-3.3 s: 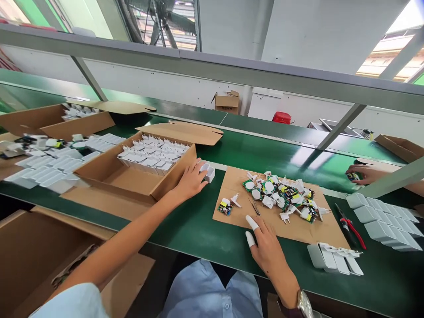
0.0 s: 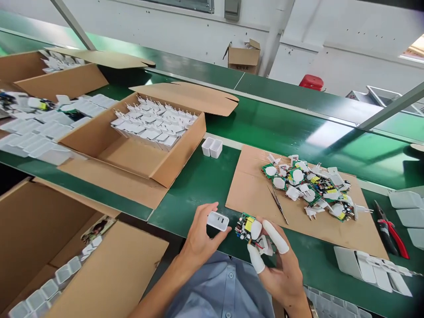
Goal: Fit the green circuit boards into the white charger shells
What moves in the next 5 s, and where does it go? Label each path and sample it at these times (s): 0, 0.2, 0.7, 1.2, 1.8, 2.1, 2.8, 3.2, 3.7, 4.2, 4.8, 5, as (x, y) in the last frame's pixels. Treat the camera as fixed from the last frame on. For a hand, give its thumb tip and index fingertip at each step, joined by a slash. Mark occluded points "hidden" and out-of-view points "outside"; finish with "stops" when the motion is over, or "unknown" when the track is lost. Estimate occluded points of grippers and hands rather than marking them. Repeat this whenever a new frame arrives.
green circuit board with white plug: (248, 228) (247, 228) (236, 228) (234, 227) (230, 226) (229, 226) (229, 224) (236, 226) (234, 240) (235, 226) (232, 226) (232, 225)
left hand: (223, 225)/(218, 205) (221, 225)/(222, 206) (223, 231)/(225, 205) (224, 233)/(227, 205) (225, 234)/(229, 208) (224, 234)/(229, 208) (225, 233)/(229, 207) (230, 242)/(225, 203) (228, 258)/(226, 216) (224, 231)/(224, 204) stops
right hand: (257, 245)/(265, 223) (256, 245)/(263, 222) (248, 246)/(251, 223) (244, 246)/(246, 219) (244, 242)/(242, 213) (243, 241)/(238, 214) (243, 240)/(236, 215) (248, 243)/(253, 215) (248, 257)/(253, 227) (248, 243)/(250, 219) (246, 241)/(243, 214) (244, 240)/(242, 213)

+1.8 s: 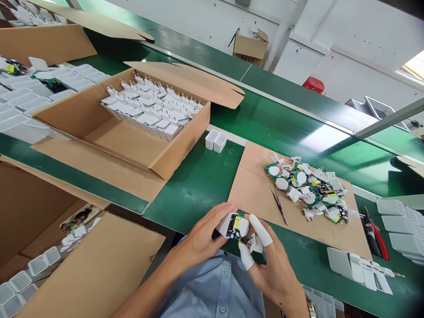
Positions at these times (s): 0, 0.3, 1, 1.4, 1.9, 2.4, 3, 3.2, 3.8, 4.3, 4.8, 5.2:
white charger shell: (227, 224) (226, 224) (225, 223) (226, 219) (226, 228) (227, 221) (227, 223) (226, 223) (226, 223) (229, 222) (235, 227) (239, 228)
green circuit board with white plug: (238, 227) (238, 226) (237, 225) (244, 227) (242, 241) (243, 227) (240, 226) (240, 226) (239, 226) (235, 226) hidden hidden
left hand: (226, 232)/(234, 206) (225, 231)/(235, 207) (226, 231)/(234, 205) (233, 241)/(231, 202) (233, 259)/(234, 216) (226, 229)/(229, 202) (225, 229)/(231, 205) (226, 229)/(231, 205) (227, 229)/(230, 205) (227, 230)/(232, 205) (225, 231)/(227, 204) (232, 241)/(229, 206)
right hand: (249, 242)/(252, 214) (248, 241)/(247, 215) (247, 240)/(245, 215) (253, 244)/(262, 216) (253, 258)/(262, 230) (252, 244)/(261, 221) (250, 242)/(252, 215) (249, 240)/(252, 214) (249, 240)/(248, 215) (241, 239)/(242, 212) (245, 240)/(233, 228) (247, 243)/(236, 231)

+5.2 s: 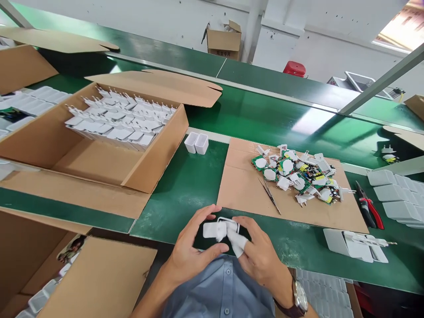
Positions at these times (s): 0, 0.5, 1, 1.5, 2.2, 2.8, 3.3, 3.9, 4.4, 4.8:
white charger shell: (229, 228) (227, 224) (227, 225) (224, 225) (229, 237) (237, 244) (225, 232) (237, 238) stops
left hand: (223, 242)/(215, 209) (221, 224)/(217, 207) (221, 224)/(217, 206) (220, 224)/(216, 206) (235, 248)/(220, 214) (234, 243)/(237, 224) (226, 245)/(208, 205) (241, 242)/(236, 215) stops
right hand: (240, 241)/(226, 232) (236, 236)/(228, 222) (237, 235)/(227, 222) (237, 239)/(223, 227) (240, 235)/(238, 226) (243, 234)/(240, 229) (238, 236)/(237, 224) stops

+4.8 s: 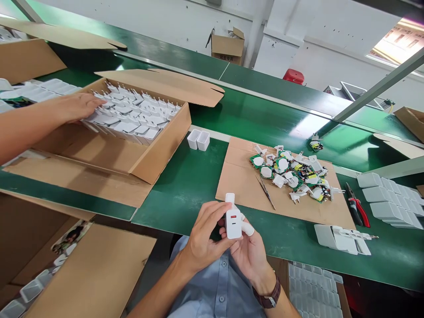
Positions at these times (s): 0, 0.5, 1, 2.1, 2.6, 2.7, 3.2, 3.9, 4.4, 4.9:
white charger shell: (234, 223) (225, 228) (228, 230) (215, 213) (205, 207) stops
green circuit board with white plug: hidden hidden hidden (252, 212) (247, 228) (248, 229) (250, 232) (257, 234) (254, 224) (246, 230)
left hand: (236, 230)/(233, 206) (232, 229)/(229, 208) (232, 238)/(230, 218) (217, 218)/(214, 201) (251, 238)/(250, 217) (252, 238)/(251, 217) (255, 246)/(257, 214) (255, 245)/(250, 227) (242, 232)/(248, 224) (246, 236)/(246, 219)
right hand: (236, 222)/(231, 214) (235, 222)/(233, 216) (240, 216)/(240, 206) (263, 199)/(257, 198) (245, 212)/(242, 211) (246, 215)/(239, 214) (243, 219)/(237, 219) (262, 213)/(242, 205) (263, 212)/(248, 200) (255, 214)/(245, 205)

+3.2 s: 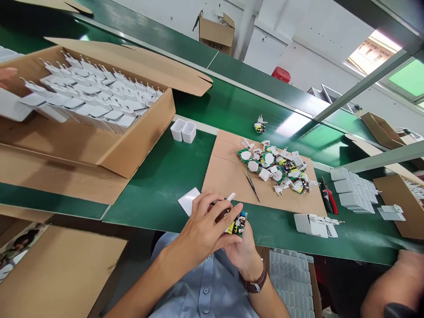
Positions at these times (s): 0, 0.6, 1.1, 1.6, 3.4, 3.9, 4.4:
green circuit board with white plug: (236, 223) (243, 225) (240, 216) (232, 221) (241, 219) (215, 214) (200, 212)
left hand: (240, 237)/(243, 206) (241, 236)/(237, 219) (228, 224)/(235, 216) (233, 228)/(232, 211) (201, 214)/(197, 185) (183, 209)/(186, 185) (177, 214)/(186, 193)
right hand: (230, 211)/(223, 211) (249, 205)/(229, 198) (249, 204)/(235, 192) (241, 206)/(232, 198) (252, 230)/(253, 211) (227, 226)/(227, 208) (215, 225)/(212, 205)

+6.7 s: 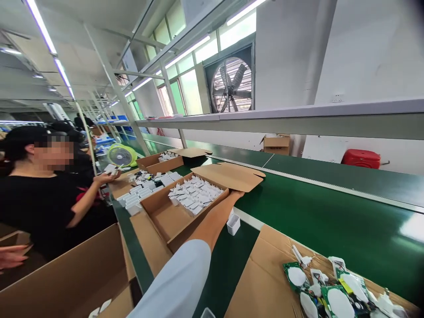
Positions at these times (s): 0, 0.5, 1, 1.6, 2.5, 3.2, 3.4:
white charger shell: (208, 314) (208, 314) (208, 314) (208, 314) outside outside outside
green circuit board with white plug: hidden (260, 201) (349, 281) hidden hidden hidden hidden

